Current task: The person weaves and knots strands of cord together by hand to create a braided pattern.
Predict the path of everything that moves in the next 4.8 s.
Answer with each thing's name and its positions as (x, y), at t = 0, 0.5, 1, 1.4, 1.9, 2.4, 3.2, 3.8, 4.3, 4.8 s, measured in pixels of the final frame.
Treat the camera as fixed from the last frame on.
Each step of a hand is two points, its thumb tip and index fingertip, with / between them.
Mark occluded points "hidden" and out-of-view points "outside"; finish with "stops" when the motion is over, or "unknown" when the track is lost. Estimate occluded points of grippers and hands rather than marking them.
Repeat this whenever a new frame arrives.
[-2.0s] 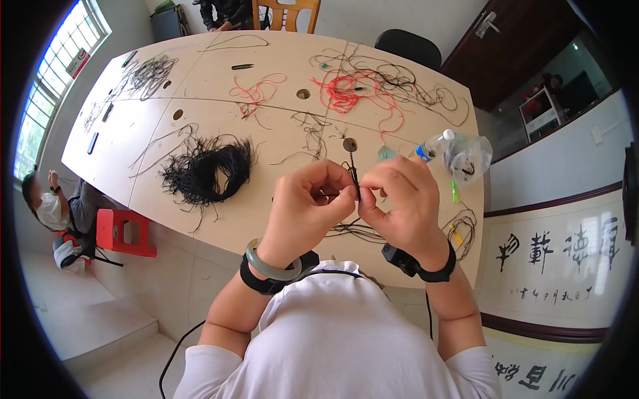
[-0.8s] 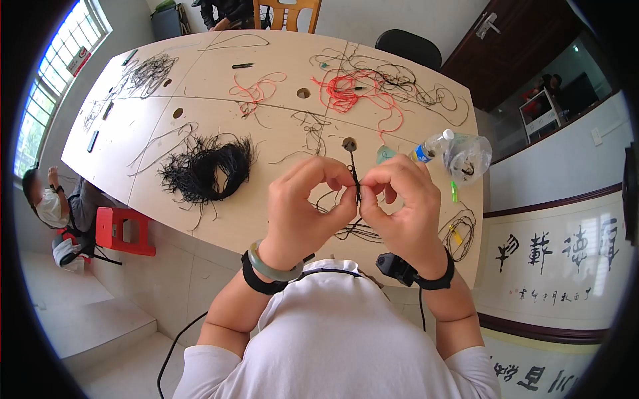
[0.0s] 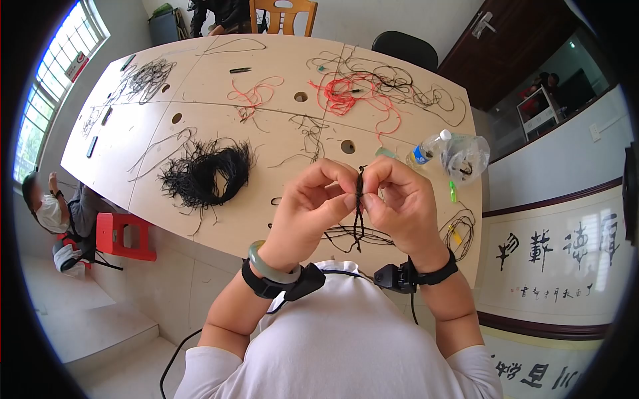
black braided cord: (359, 196) (349, 181) (357, 180) (349, 180) (360, 186) (351, 181) (353, 178) (351, 174) (342, 176) (344, 211)
left hand: (354, 200)/(350, 192) (343, 184)/(337, 176) (353, 189)/(354, 180) (346, 188)/(340, 178) (353, 197)/(356, 184) (348, 190)/(346, 181) (349, 183)/(352, 176) (345, 182)/(349, 179) (338, 183)/(343, 177) (330, 209)/(332, 207)
right hand: (363, 201)/(369, 193) (367, 186)/(372, 178) (364, 183)/(361, 179) (353, 186)/(360, 174) (367, 168)/(365, 171) (360, 187)/(364, 181) (361, 173)/(359, 174) (360, 169)/(361, 168) (356, 180)/(357, 172) (345, 213)/(346, 213)

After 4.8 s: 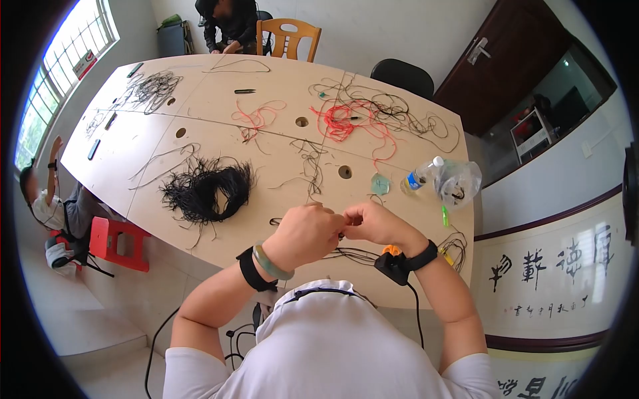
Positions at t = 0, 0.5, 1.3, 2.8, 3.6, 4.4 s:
black braided cord: (342, 230) (345, 242) (343, 213) (327, 175) (304, 214) (338, 199)
left hand: (330, 228)/(332, 226) (339, 244)/(338, 244) (331, 212)/(338, 214) (316, 173)/(321, 175) (294, 213)/(292, 214) (332, 197)/(338, 197)
right hand: (343, 232)/(344, 232) (356, 235)/(359, 231) (385, 201)/(386, 198) (358, 180)/(357, 176) (516, 161)/(514, 160) (360, 208)/(360, 207)

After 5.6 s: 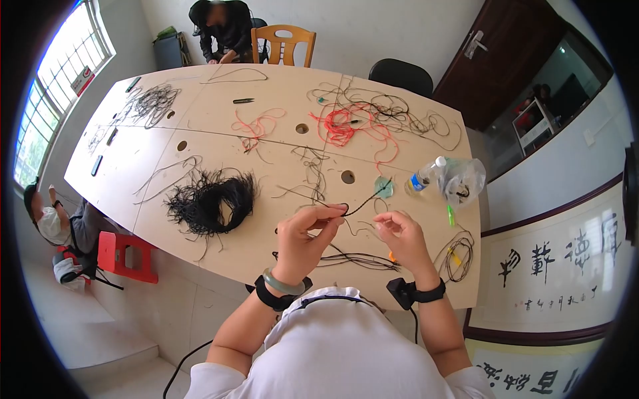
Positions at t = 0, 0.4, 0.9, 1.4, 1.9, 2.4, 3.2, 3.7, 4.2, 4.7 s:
black braided cord: (344, 213) (351, 227) (357, 229) (353, 231) (349, 229) (352, 222) (344, 227) (348, 230) (351, 231) (341, 240)
left hand: (336, 220)/(340, 213) (355, 238)/(359, 231) (350, 235)/(353, 229) (345, 236)/(334, 224) (330, 228)/(330, 212) (332, 228)/(337, 231) (340, 225)/(347, 225) (344, 233)/(347, 231) (348, 237)/(348, 235) (348, 232)/(353, 228)
right hand: (382, 224)/(382, 224) (359, 220)/(361, 219) (362, 231)/(360, 225) (358, 235)/(354, 222) (356, 224)/(354, 216) (363, 209)/(361, 206) (350, 224)/(349, 220) (354, 226)/(352, 226) (350, 221)/(347, 215) (329, 222)/(331, 221)

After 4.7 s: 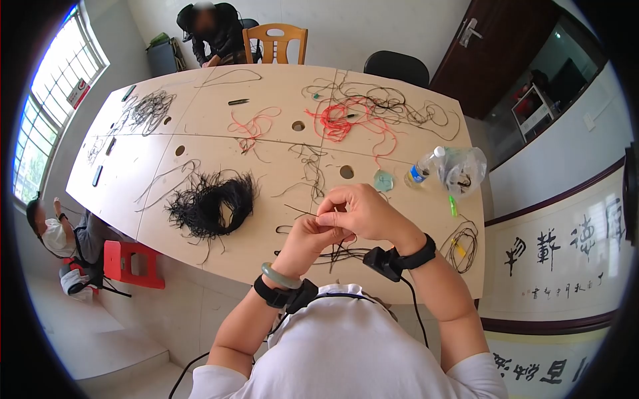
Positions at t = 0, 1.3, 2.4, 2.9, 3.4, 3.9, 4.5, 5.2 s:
black braided cord: (337, 237) (341, 209) (335, 202) (347, 205) (349, 208) (348, 203) (359, 209) (348, 203)
left hand: (344, 228)/(350, 224) (342, 221)/(345, 218) (331, 195)/(333, 193) (345, 208)/(345, 207) (340, 207)/(346, 212) (338, 200)/(343, 203) (349, 212)/(354, 211) (337, 202)/(342, 202)
right hand: (324, 219)/(326, 218) (345, 210)/(344, 206) (341, 223)/(337, 225) (363, 197)/(366, 190) (363, 207)/(364, 203) (362, 225)/(361, 220) (379, 208)/(381, 201) (367, 212)/(362, 202)

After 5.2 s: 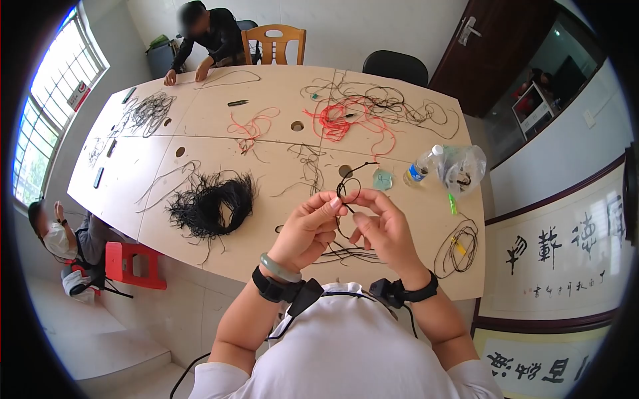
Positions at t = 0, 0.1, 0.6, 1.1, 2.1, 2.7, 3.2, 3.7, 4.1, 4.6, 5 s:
black braided cord: (342, 200) (344, 202) (339, 202) (344, 208) (344, 209) (340, 206) (344, 219) (346, 211) (343, 215) stops
left hand: (332, 200)/(336, 200) (331, 199)/(338, 199) (331, 200)/(336, 200) (339, 208)/(341, 205) (335, 208)/(338, 208) (337, 209)/(336, 204) (339, 221)/(340, 215) (339, 215)/(340, 215) (333, 213)/(336, 215) (336, 217)/(338, 218) (335, 217)/(335, 220)
right hand: (361, 210)/(357, 200) (352, 217)/(350, 208) (349, 216)/(349, 214) (348, 208)/(336, 212) (361, 207)/(363, 200) (352, 211)/(350, 213) (350, 223)/(342, 226) (361, 221)/(363, 215) (358, 222)/(360, 215) (354, 229)/(356, 221) (361, 226)/(364, 223)

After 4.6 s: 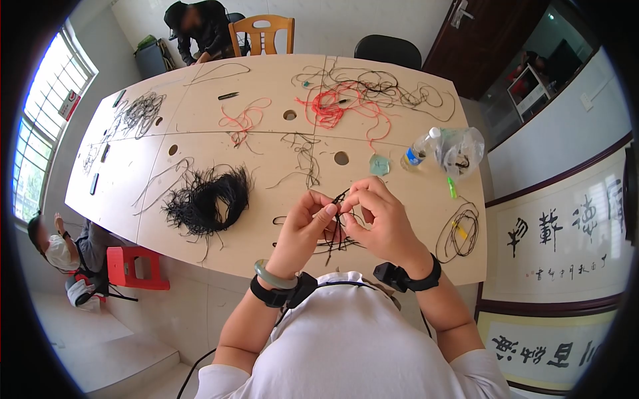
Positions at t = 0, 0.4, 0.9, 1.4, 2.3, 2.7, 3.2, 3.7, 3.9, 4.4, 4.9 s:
black braided cord: (337, 207) (336, 208) (338, 208) (340, 200) (334, 201) (344, 205) (332, 201) (328, 198) (329, 198) (330, 201) (335, 202)
left hand: (332, 207)/(334, 208) (331, 207)/(331, 210) (330, 210)/(333, 210) (331, 202)/(336, 203) (323, 199)/(326, 198) (338, 211)/(337, 209) (324, 200)/(325, 202) (317, 198)/(316, 195) (318, 200)/(319, 197) (320, 201)/(322, 200) (323, 199)/(330, 197)
right hand: (352, 218)/(353, 210) (359, 216)/(362, 211) (354, 194)/(357, 193) (353, 188)/(354, 186) (348, 200)/(349, 197) (352, 195)/(353, 196) (348, 188)/(355, 182) (353, 187)/(352, 183) (345, 179)/(342, 183) (342, 181)/(341, 181) (351, 175)/(348, 172)

